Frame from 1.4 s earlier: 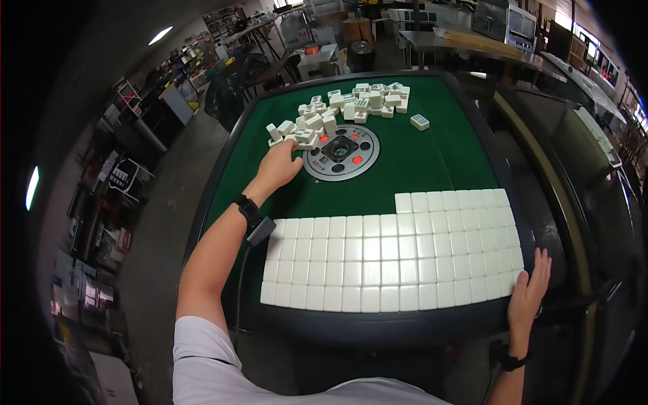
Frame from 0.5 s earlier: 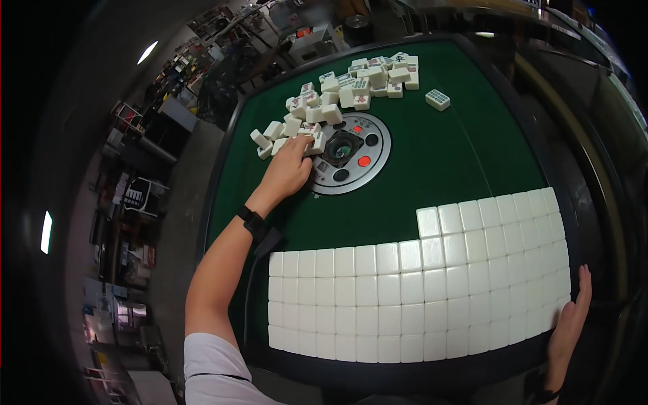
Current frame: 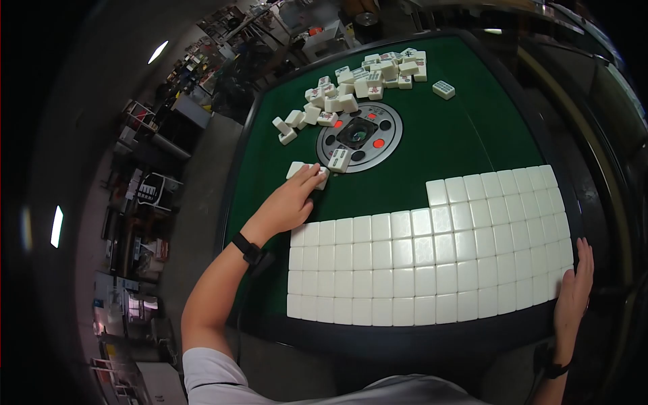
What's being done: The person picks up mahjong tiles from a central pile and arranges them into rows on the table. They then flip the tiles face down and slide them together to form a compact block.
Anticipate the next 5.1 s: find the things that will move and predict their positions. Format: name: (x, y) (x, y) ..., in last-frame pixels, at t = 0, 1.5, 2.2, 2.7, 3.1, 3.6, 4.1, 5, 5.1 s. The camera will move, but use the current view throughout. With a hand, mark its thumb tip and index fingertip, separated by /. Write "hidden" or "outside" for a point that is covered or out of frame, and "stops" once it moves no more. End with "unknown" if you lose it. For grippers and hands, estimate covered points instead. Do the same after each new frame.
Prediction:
pair of white mahjong tiles: (315, 176) (309, 201) (322, 209) (354, 204) (398, 197) (407, 196) stops
white mahjong tile with bamboo marks: (340, 159) (340, 159) (340, 159) (340, 159) (340, 159) (340, 155) (374, 199) (379, 201) (379, 201)
left hand: (305, 199)/(324, 175) (308, 214)/(300, 180) (327, 205)/(320, 200) (358, 198)/(346, 198) (403, 180)/(401, 178) (357, 165)/(356, 152) (369, 188)/(366, 182) (309, 170)/(305, 163) (308, 176)/(310, 172)
right hand: (572, 268)/(581, 242) (566, 270)/(577, 245) (562, 272)/(575, 246) (558, 275)/(575, 246) (558, 274)/(575, 246) (560, 274)/(576, 247) (564, 273)/(580, 247) stops

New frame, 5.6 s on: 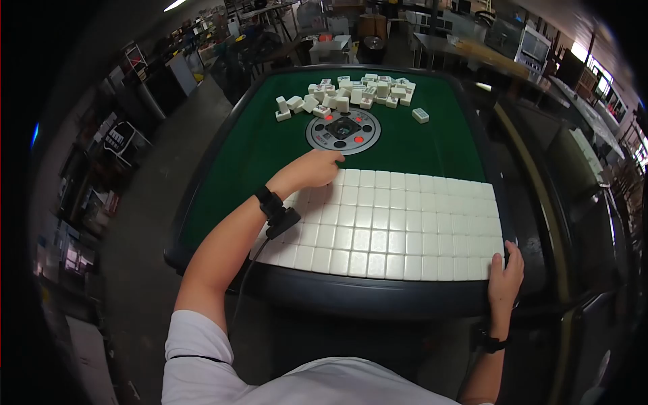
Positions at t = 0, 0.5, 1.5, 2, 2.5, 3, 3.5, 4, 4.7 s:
white mahjong tile: hidden hidden hidden (386, 131) (307, 164) (314, 155) (310, 165) stops
white mahjong tile: hidden hidden hidden (370, 126) (290, 160) (285, 167) stops
white mahjong tile with red marks: hidden hidden hidden hidden hidden (297, 149) (289, 152) (283, 155) (283, 155)
left hand: (329, 167)/(340, 159) (253, 230)/(250, 205) (236, 235)/(230, 219) (236, 250)/(228, 222) (238, 248)/(225, 224) (234, 247)/(222, 225) (232, 249)/(221, 225) unknown
right hand: (496, 256)/(508, 244) (497, 231)/(511, 210) (399, 82)/(399, 85) (368, 101)/(370, 102) (280, 137)/(284, 132) (312, 151)/(317, 142) (287, 158)/(297, 148) (294, 148)/(300, 141) (307, 163)/(314, 150)

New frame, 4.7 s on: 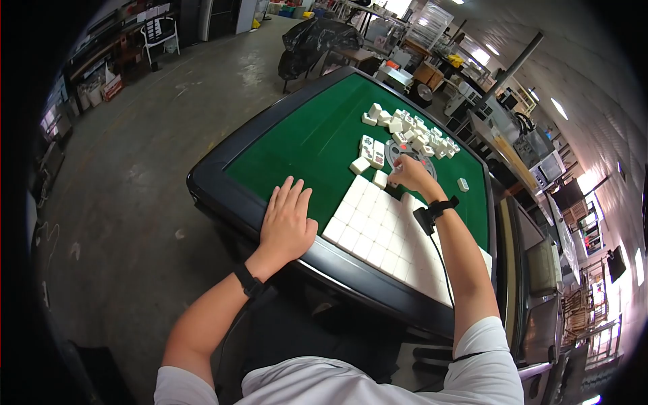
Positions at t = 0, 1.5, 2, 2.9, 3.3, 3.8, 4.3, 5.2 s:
white mahjong tile: (359, 165) (370, 176) (373, 178) (376, 178) (377, 178) (377, 178) hidden hidden
white mahjong tile with red marks: (378, 160) (378, 160) (378, 160) (378, 160) (377, 158) (372, 158) (367, 170) (362, 173)
right hand: (389, 177)/(396, 170) (363, 168)/(376, 169) (371, 179)/(382, 175) (368, 168)/(382, 174) (373, 169)/(388, 167) (374, 149)/(376, 156) (368, 165)/(370, 162) (348, 189)/(368, 166)

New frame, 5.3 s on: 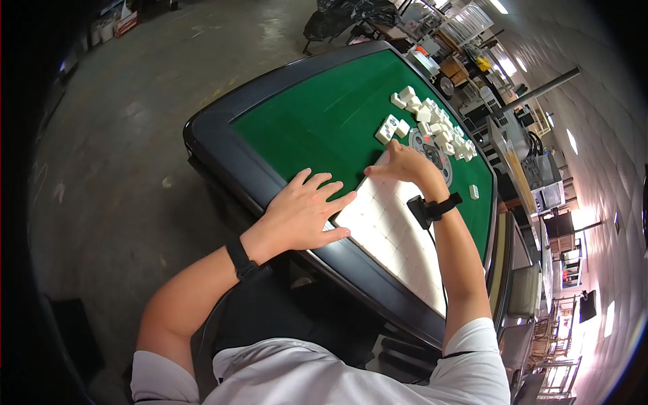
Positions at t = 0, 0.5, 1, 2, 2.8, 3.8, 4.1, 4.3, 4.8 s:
white mahjong tile with circle marks: (385, 134) (385, 134) (385, 134) (409, 150) (409, 155) (397, 146) (396, 145) (396, 145) (391, 148)
white mahjong tile with circle marks: (391, 123) (391, 123) (389, 123) (384, 134) (384, 134) (387, 137) (386, 136) (386, 136) (381, 138)
white mahjong tile: (402, 128) (402, 128) (402, 128) (402, 128) (402, 128) (402, 128) (409, 134) (411, 149) (400, 155)
left hand: (345, 229)/(351, 192) (346, 227)/(350, 175) (342, 223)/(348, 174) (338, 219)/(345, 175) (337, 216)/(343, 177) (334, 210)/(336, 188) (333, 208)/(336, 188) stops
right hand: (366, 174)/(392, 151) (404, 122)/(404, 117) (379, 120)/(394, 123) (412, 148)/(409, 141) (382, 138)/(383, 114) (405, 138)/(406, 138) (413, 133)/(411, 127) (417, 149)/(414, 140) (381, 128)/(393, 134)

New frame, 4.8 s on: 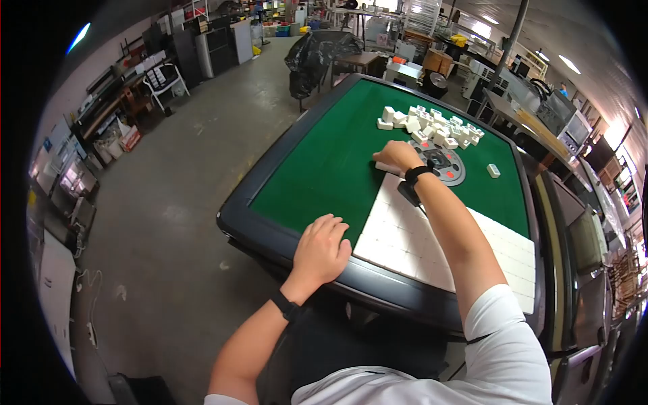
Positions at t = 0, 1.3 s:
right hand: (375, 156)/(390, 156) (515, 227)/(520, 223)

